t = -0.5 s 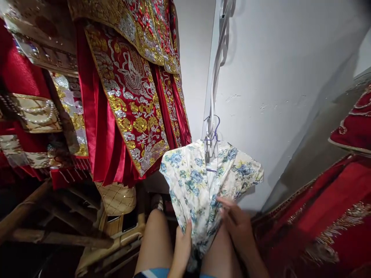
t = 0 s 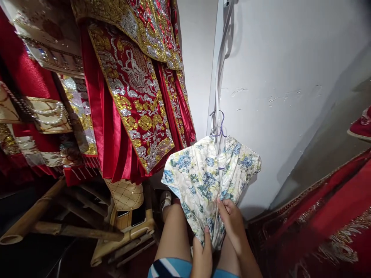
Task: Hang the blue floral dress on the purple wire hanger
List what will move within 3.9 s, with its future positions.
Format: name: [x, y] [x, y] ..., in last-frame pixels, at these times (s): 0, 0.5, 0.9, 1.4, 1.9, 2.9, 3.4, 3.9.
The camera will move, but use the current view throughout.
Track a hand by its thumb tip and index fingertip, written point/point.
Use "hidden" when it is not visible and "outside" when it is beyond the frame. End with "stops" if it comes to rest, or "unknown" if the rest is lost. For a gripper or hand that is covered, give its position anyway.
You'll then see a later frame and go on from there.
blue floral dress: [208, 185] [209, 183] [208, 182] [211, 180] [221, 188] [220, 212] [213, 236] [221, 240]
right hand: [216, 197]/[220, 211] [219, 200]/[217, 206] [214, 208]/[218, 220] [231, 150]/[231, 157] [226, 151]/[228, 158] unknown

